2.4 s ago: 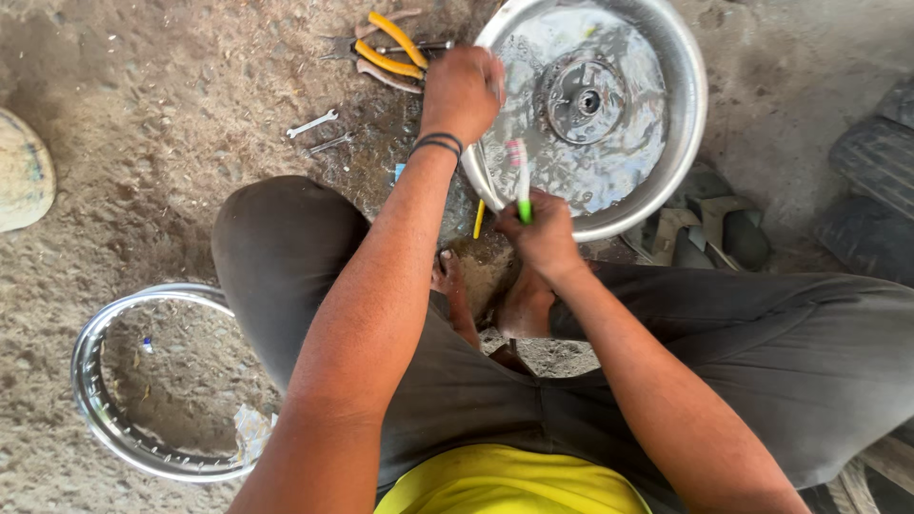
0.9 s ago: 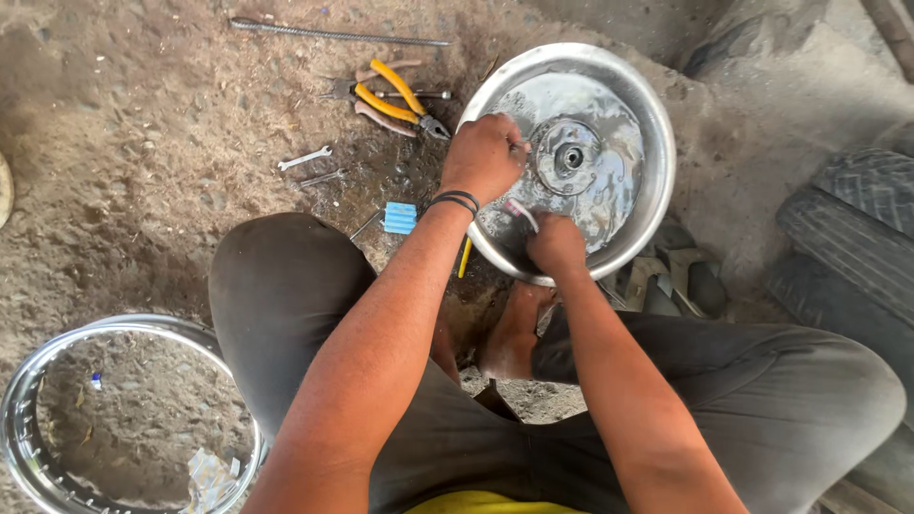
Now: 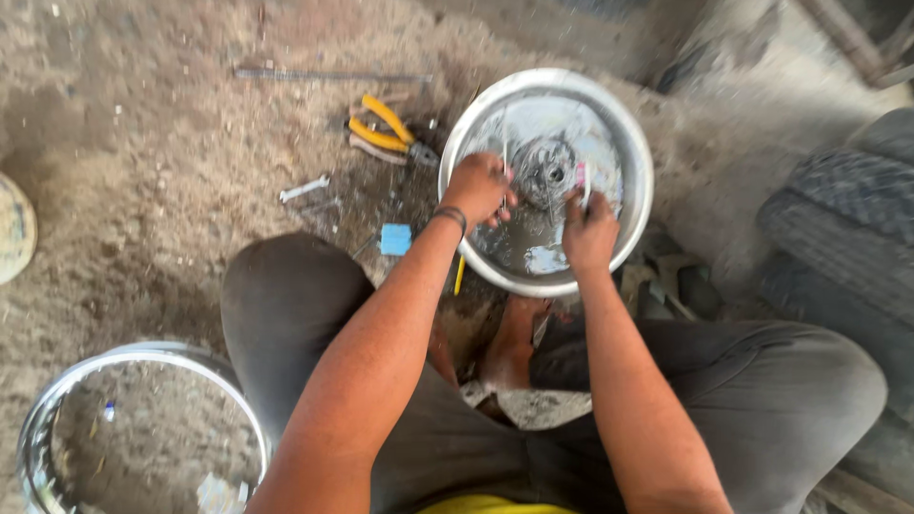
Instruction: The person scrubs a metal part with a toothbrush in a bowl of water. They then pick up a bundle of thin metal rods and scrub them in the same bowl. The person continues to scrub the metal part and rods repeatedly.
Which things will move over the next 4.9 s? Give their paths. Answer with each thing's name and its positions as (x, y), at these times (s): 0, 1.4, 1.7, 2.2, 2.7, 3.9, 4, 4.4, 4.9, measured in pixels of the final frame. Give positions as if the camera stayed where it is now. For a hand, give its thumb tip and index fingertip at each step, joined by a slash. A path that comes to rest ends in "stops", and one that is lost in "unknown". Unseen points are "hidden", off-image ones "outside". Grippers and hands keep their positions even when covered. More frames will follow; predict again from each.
green and white toothbrush: (586, 197) (472, 286) (444, 279) (593, 205) (602, 205) (596, 201) (663, 186) (605, 200) (660, 191)
thin metal spoke rod: (504, 154) (504, 140) (510, 121) (556, 191) (569, 191) (568, 185) (576, 190) stops
left hand: (509, 171)/(510, 179) (499, 147)/(506, 144) (492, 154)/(505, 140) (538, 190)/(573, 177) (548, 192)/(583, 181) (531, 198)/(554, 189) (531, 197)/(554, 189) (532, 196)/(554, 190) (530, 193)/(545, 192)
right hand: (572, 192)/(573, 197) (424, 271)/(431, 269) (437, 291)/(454, 266) (601, 216)/(617, 211) (617, 217)/(634, 213) (614, 217)/(625, 208) (650, 203)/(656, 192) (631, 210)/(638, 199) (653, 204)/(658, 199)

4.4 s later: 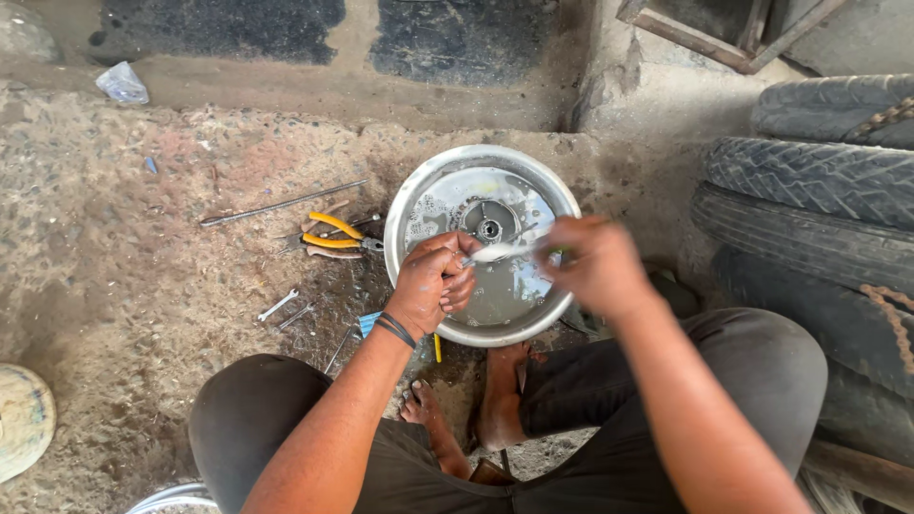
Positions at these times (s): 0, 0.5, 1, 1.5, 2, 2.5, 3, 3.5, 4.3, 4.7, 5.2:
green and white toothbrush: (523, 251) (569, 232) (530, 244) (515, 256) (573, 232) (564, 220) (571, 226) (530, 245) (524, 250) (574, 217) (548, 235)
thin metal spoke rod: (494, 248) (493, 252) (492, 248) (491, 253) (492, 251) (503, 242) (512, 253) (504, 249) (509, 245) (510, 242) (514, 236)
left hand: (457, 262)/(475, 253) (455, 261)/(468, 256) (453, 262)/(466, 254) (453, 261)/(468, 254) (451, 262)/(466, 255) (454, 259)/(472, 251) (473, 265)/(486, 259) (481, 254)/(487, 258) (483, 254)/(489, 265) (483, 262)/(486, 276) (486, 259)/(491, 274)
right hand: (549, 254)/(550, 245) (567, 245)/(569, 240) (546, 256)/(549, 249) (548, 260)/(553, 252) (574, 244)/(582, 237) (559, 235)/(562, 227) (553, 236)/(562, 234) (543, 236)/(555, 230) (559, 234)/(558, 233) (571, 214)/(586, 231) (557, 227)/(570, 236)

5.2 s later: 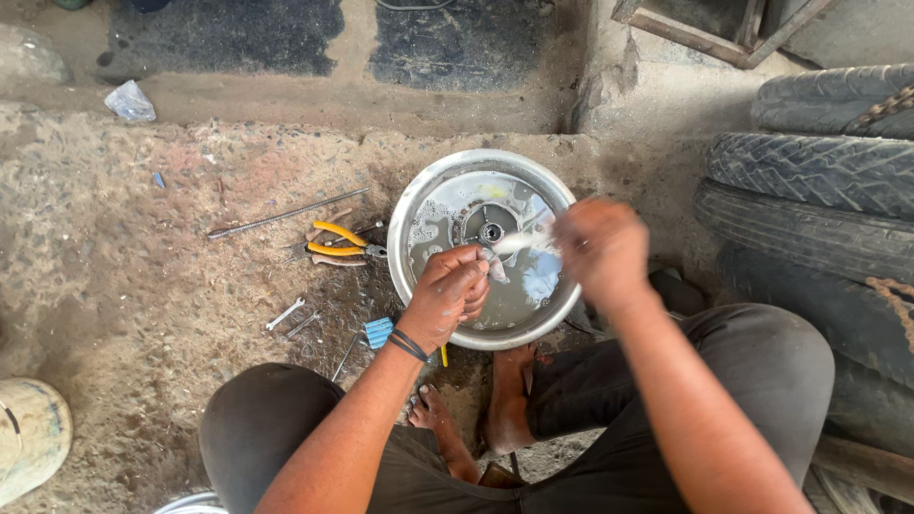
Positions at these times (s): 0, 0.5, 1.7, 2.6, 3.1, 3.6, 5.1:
green and white toothbrush: (546, 238) (534, 262) (544, 251) (554, 240) (561, 246) (566, 248) (586, 220)
thin metal spoke rod: (511, 241) (513, 257) (522, 241) (520, 252) (531, 273) (525, 262) (522, 253)
left hand: (484, 265)/(490, 280) (489, 269)/(494, 281) (499, 267)/(495, 282) (496, 267)/(500, 279) (526, 294)/(537, 300) (512, 283)/(525, 287) (501, 282)/(513, 287)
right hand: (555, 231)/(568, 239) (561, 224)/(564, 237) (559, 223)/(562, 237) (566, 219)/(568, 234) (579, 215)/(576, 227) (589, 217)/(585, 228) (582, 196)/(586, 217)

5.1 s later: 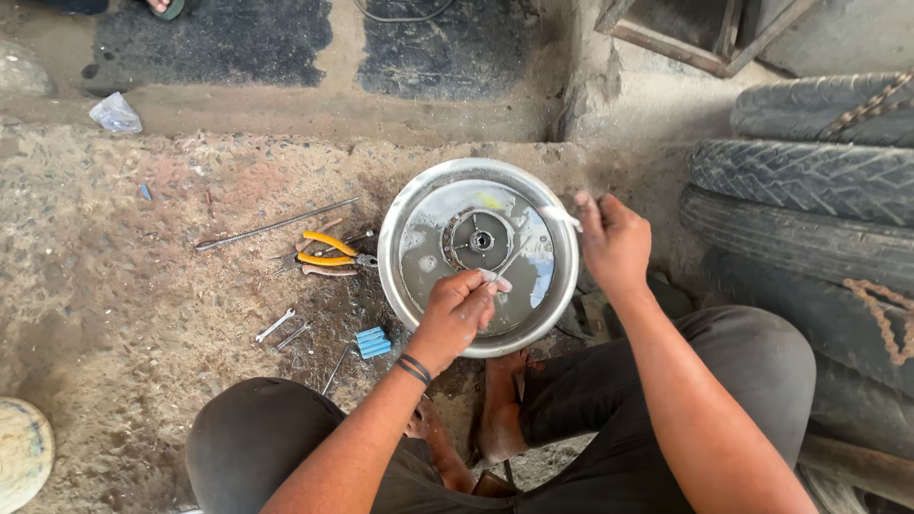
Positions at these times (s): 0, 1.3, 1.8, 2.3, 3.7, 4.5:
green and white toothbrush: (577, 224) (525, 236) (530, 223) (529, 227) (536, 229) (544, 234)
thin metal spoke rod: (514, 257) (476, 236) (482, 238) (481, 240) (489, 243) (489, 249)
left hand: (493, 286)/(506, 291) (469, 261)/(474, 270) (464, 264)/(471, 274) (463, 261)/(472, 274) (471, 267)/(476, 283) (472, 263)/(481, 278)
right hand: (573, 200)/(577, 221) (524, 250)/(527, 242) (528, 244)/(528, 235) (529, 250)/(521, 251) (528, 248)/(527, 249) (529, 250)/(537, 254)

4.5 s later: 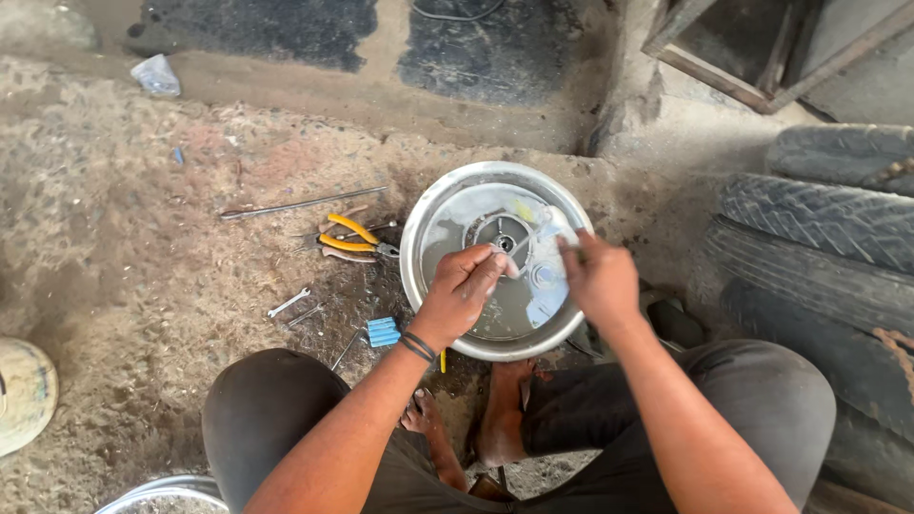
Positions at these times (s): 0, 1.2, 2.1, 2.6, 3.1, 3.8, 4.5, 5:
green and white toothbrush: (573, 238) (519, 272) (559, 242) (553, 254) (530, 267) (552, 255) (553, 239) (545, 273)
thin metal spoke rod: (518, 248) (516, 234) (521, 247) (520, 248) (518, 238) (518, 261) (494, 279) (492, 303)
left hand: (501, 261)/(507, 276) (504, 257)/(499, 266) (506, 268)/(510, 281) (513, 272)/(512, 278) (504, 260)/(513, 276) (503, 269)/(518, 291) (502, 264)/(515, 259) (510, 279)/(530, 269)
right hand: (556, 252)/(563, 257) (525, 278)/(531, 272) (545, 265)/(546, 265) (543, 274)/(547, 261) (529, 272)/(536, 271) (541, 261)/(545, 247) (543, 251)/(551, 246) (551, 241)/(565, 264)

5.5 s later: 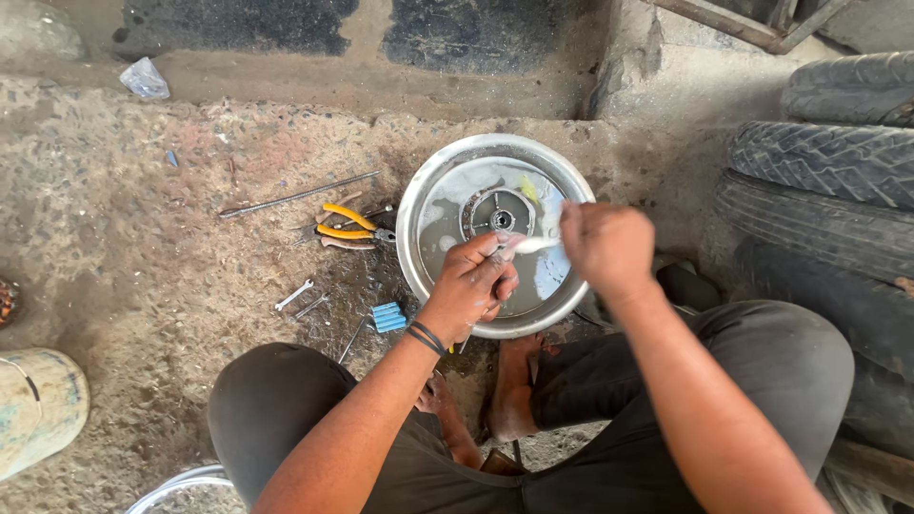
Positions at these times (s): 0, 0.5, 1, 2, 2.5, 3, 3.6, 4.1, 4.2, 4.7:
green and white toothbrush: (557, 241) (556, 238) (538, 240) (518, 279) (526, 230) (528, 227) (532, 230) (566, 204) (534, 223) (515, 229)
thin metal spoke rod: (484, 288) (483, 285) (482, 282) (475, 232) (469, 226) (473, 234) (477, 233) (507, 241) (500, 252) (471, 200)
left hand: (504, 255)/(520, 248) (506, 253)/(525, 240) (494, 246)/(512, 230) (470, 239)/(483, 222) (471, 246)/(479, 251) (474, 244)/(468, 246) (485, 240)/(483, 257) (486, 259)/(486, 266) (486, 258)/(488, 264) (476, 239)/(484, 245)
right hand: (555, 210)/(564, 233) (560, 208)/(570, 237) (546, 221)/(552, 228) (534, 291)/(522, 277) (540, 249)/(533, 231) (538, 245)/(537, 232) (531, 242)/(538, 233) (543, 220)/(556, 216) (525, 239)/(540, 242) (520, 257)/(519, 254)

